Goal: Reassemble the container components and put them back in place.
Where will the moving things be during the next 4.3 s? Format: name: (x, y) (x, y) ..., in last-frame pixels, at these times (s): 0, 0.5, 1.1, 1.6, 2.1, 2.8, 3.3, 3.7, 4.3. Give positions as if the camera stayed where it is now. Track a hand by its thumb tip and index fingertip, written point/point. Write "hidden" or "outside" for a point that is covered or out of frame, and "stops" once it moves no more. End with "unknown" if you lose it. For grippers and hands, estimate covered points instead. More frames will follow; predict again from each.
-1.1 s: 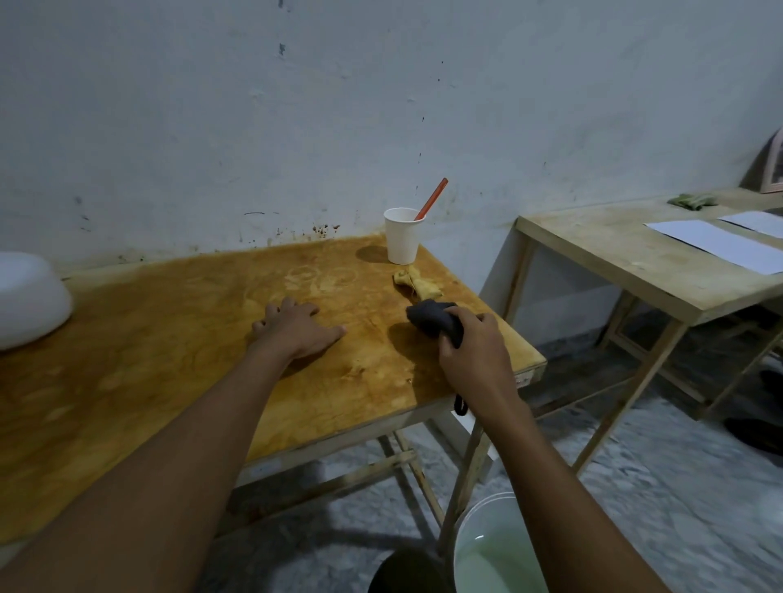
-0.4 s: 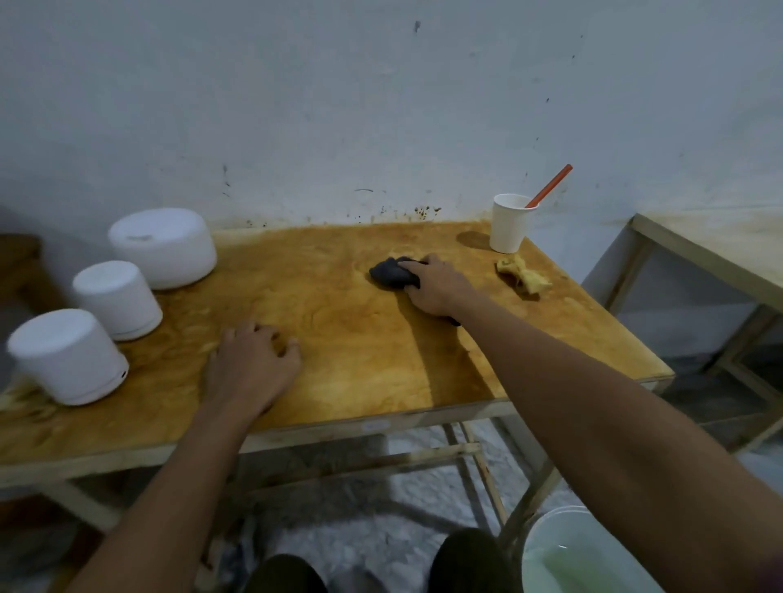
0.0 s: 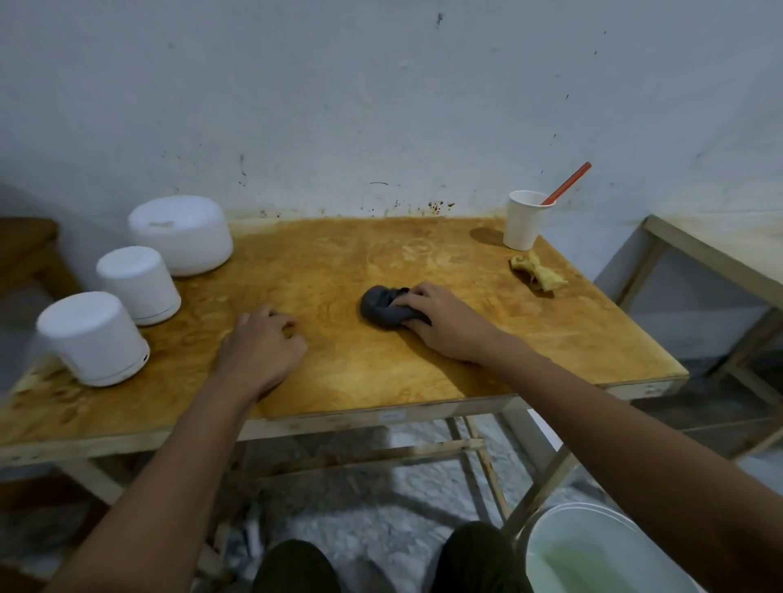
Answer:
dark grey cloth: (389, 307) (369, 301) (325, 330) (319, 288) (270, 297) (382, 267) (390, 307) (419, 388) (401, 356)
left hand: (300, 329)/(299, 316) (295, 332)/(302, 316) (281, 334)/(298, 314) (263, 334)/(265, 302) (212, 352)/(221, 344) (334, 334)/(322, 314) (359, 345)/(343, 327) (361, 347)/(344, 327) (342, 332)/(344, 332)
right hand: (406, 319)/(393, 301) (387, 301)/(369, 283) (343, 342)/(327, 323) (334, 290)/(322, 274) (280, 303)/(274, 291) (396, 267)/(383, 256) (406, 318)/(395, 301) (442, 392)/(422, 375) (412, 373)/(402, 348)

